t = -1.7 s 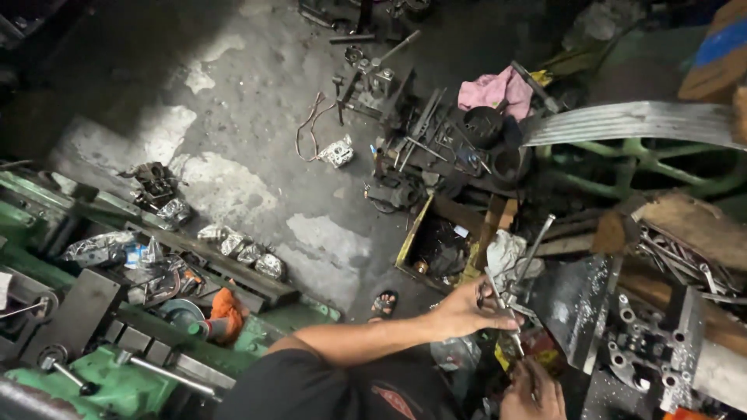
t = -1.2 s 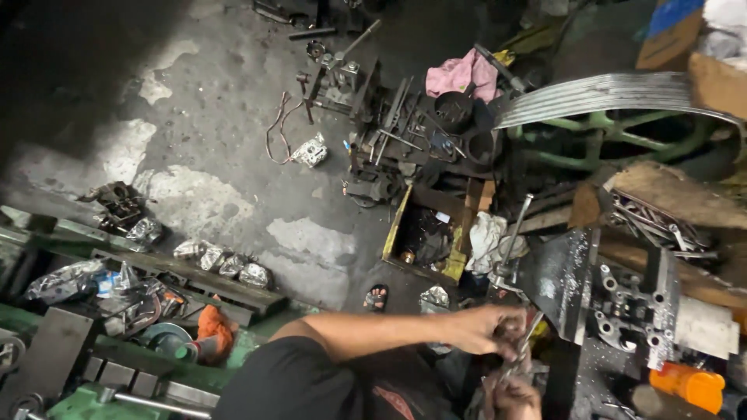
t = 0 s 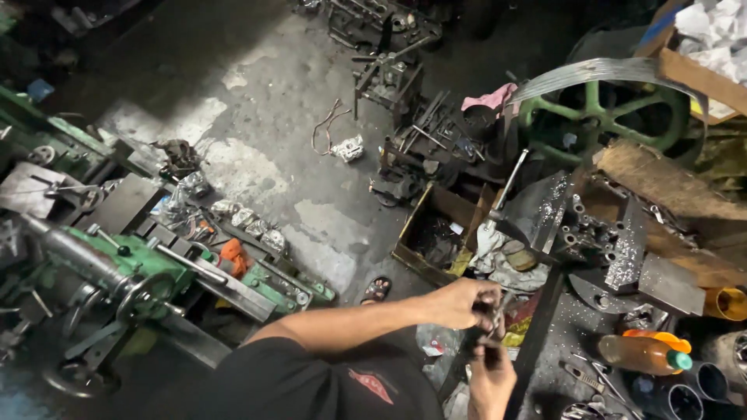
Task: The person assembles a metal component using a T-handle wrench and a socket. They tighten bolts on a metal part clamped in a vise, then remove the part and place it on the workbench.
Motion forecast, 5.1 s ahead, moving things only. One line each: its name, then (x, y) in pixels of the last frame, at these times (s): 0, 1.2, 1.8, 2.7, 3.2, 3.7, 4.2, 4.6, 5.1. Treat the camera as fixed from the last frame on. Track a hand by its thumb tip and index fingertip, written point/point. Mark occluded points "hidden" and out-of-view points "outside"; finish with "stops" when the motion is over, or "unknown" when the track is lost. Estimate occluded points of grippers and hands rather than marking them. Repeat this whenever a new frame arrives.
steel T-handle tap wrench: (491, 328) (462, 301) (449, 281) (460, 234) (467, 255) (468, 247) (472, 244) (468, 242) (470, 235)
thin steel tap bit: hidden hidden hidden (453, 224) (444, 224) (434, 225) (443, 226) (450, 227) (455, 231)
left hand: (482, 328)/(488, 313) (446, 293)/(454, 289) (440, 271)/(437, 255) (458, 231)/(443, 218) (436, 226)/(437, 223) (456, 232)/(458, 224) (450, 225)/(456, 214) (460, 237)/(462, 215) (457, 239)/(462, 222)
right hand: (474, 349)/(477, 339) (439, 338)/(438, 332) (445, 313)/(441, 313) (453, 266)/(452, 265) (462, 265)/(459, 264) (467, 257)/(467, 246) (471, 253)/(472, 243) (462, 254)/(468, 244) (457, 255)/(475, 243)

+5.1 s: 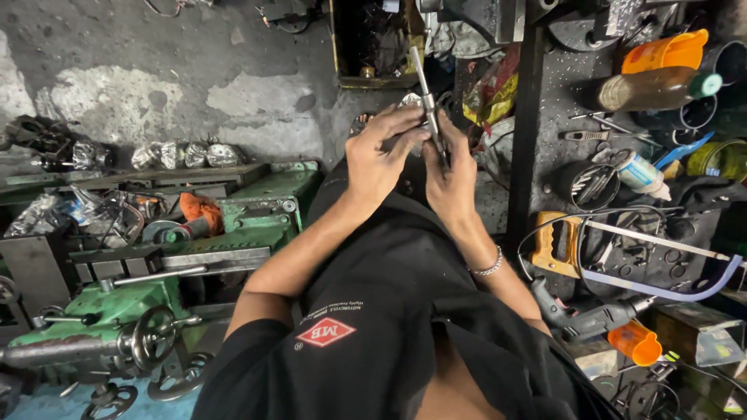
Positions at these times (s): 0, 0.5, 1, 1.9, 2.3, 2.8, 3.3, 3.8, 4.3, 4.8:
steel T-handle tap wrench: (431, 114) (400, 123) (398, 155) (394, 177) (386, 150) (395, 158) (398, 166) (377, 139) (392, 137) (408, 59)
thin steel tap bit: (411, 125) (413, 124) (414, 123) (412, 161) (414, 140) (423, 157) (424, 161) (400, 114) (421, 113) (447, 40)
left hand: (419, 132)/(413, 107) (403, 133)/(398, 107) (403, 157)/(391, 150) (396, 178)/(393, 170) (390, 154)/(387, 137) (397, 165)/(401, 145) (403, 172)/(400, 153) (387, 140)/(376, 129) (402, 138)/(398, 132) (418, 66)/(409, 58)
right hand: (427, 144)/(441, 118) (417, 144)/(437, 131) (443, 154)/(437, 142) (416, 194)/(409, 199) (437, 164)/(444, 134) (443, 153)/(450, 147) (444, 153)/(444, 147) (418, 160)/(424, 154) (416, 164)/(410, 163) (652, 100)/(695, 70)

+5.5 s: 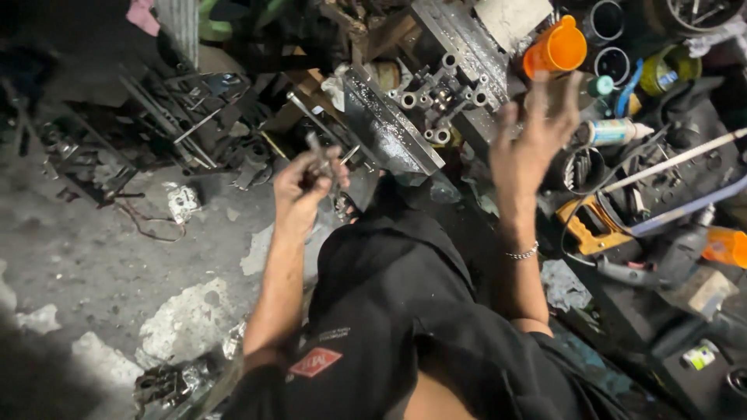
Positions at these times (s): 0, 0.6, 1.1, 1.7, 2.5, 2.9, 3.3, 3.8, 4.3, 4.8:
steel T-handle tap wrench: (326, 167) (379, 82) (387, 94) (377, 75) (384, 63) (388, 56) (394, 76) (401, 68) (401, 76) (408, 70)
left hand: (330, 178)/(333, 151) (372, 91)/(379, 64) (384, 99)/(401, 76) (378, 85)/(376, 34) (380, 90)/(406, 70) (390, 85)/(397, 32) (397, 80)/(385, 18) (404, 72)/(405, 41) (403, 71)/(398, 33) (410, 75)/(403, 32)
right hand: (506, 107)/(533, 76) (518, 159)/(525, 147) (480, 154)/(484, 148) (370, 163)/(377, 154) (421, 117)/(426, 106) (405, 124)/(410, 104) (386, 164)/(399, 152) (380, 176)/(383, 172) (386, 162)/(390, 161) (401, 120)/(408, 125)

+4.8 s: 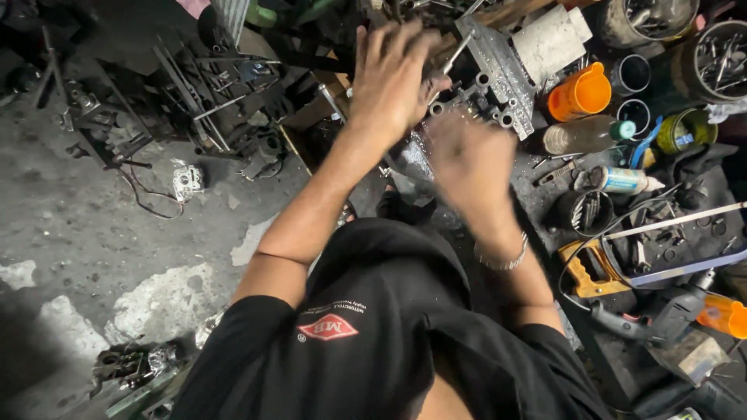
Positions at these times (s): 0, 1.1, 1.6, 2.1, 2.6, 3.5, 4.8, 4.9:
steel T-handle tap wrench: (439, 79) hidden (373, 99) (404, 120) (437, 142) (433, 101) (446, 100) (452, 96)
left hand: (440, 85)/(442, 42) (436, 99)/(451, 72) (358, 88)/(350, 73) (348, 143)/(347, 128) (461, 178)/(424, 137) (410, 132)/(416, 111) (473, 72)/(490, 51) (468, 84)/(479, 52)
right hand: (434, 121)/(438, 128) (442, 91)/(442, 61) (390, 124)/(398, 101) (430, 114)/(449, 81) (395, 100)/(393, 82) (458, 64)/(460, 44) (413, 132)/(424, 130) (420, 126)/(429, 125)

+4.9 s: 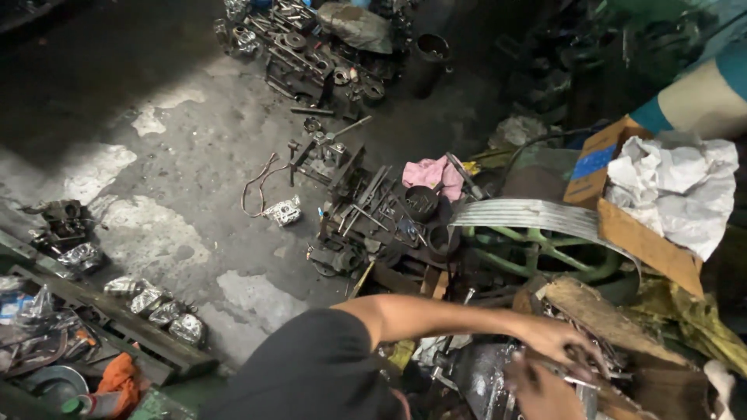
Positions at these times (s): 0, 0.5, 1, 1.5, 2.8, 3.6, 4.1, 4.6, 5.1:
steel T-handle tap wrench: (563, 373) (535, 364) (576, 406) (567, 333) (571, 331) (575, 331) (562, 332) (564, 331) (580, 344)
left hand: (588, 383)/(606, 376) (545, 334)/(551, 321) (538, 384)/(552, 371) (583, 327)/(628, 312) (522, 303)/(541, 297) (529, 290)/(552, 288) (555, 322)/(583, 327) (592, 327)/(638, 335) (532, 342)/(549, 329)
right hand: (522, 361)/(523, 366) (534, 366)/(537, 376) outside/(627, 419) (525, 351)/(525, 351) (632, 365)/(622, 376) (616, 365)/(608, 377) (595, 342)/(592, 347) (542, 332)/(534, 341) (627, 341)/(623, 351)

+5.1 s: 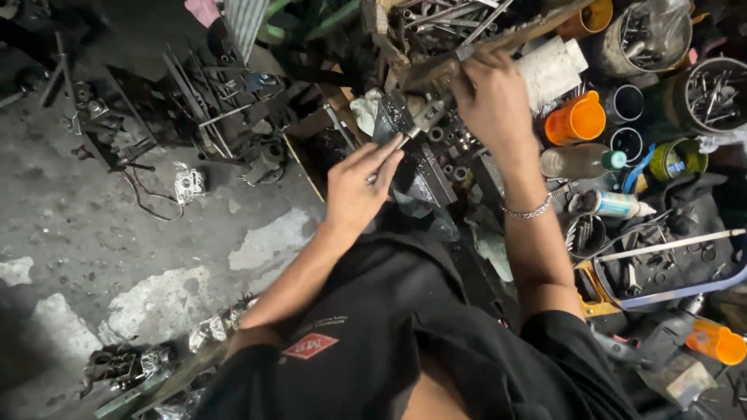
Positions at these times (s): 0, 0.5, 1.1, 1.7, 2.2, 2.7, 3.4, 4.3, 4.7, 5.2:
steel T-handle tap wrench: (430, 114) (420, 121) (435, 112) (435, 111) (429, 111) (420, 107) (416, 104) (416, 104) (423, 114) (411, 102)
left hand: (400, 160)/(397, 136) (395, 73)/(409, 68) (409, 152)/(407, 158) (407, 156)/(400, 155) (379, 119)/(396, 110) (408, 44)/(426, 39) (391, 65)/(390, 63) (439, 51)/(456, 27) (419, 163)/(406, 111) (362, 133)/(401, 91)
right hand: (456, 64)/(464, 73) (435, 165)/(443, 173) (482, 87)/(457, 79) (476, 87)/(454, 79) (472, 117)/(467, 107) (423, 154)/(435, 143) (443, 152)/(437, 146) (386, 147)/(398, 159) (435, 129)/(422, 81) (412, 114)/(437, 75)

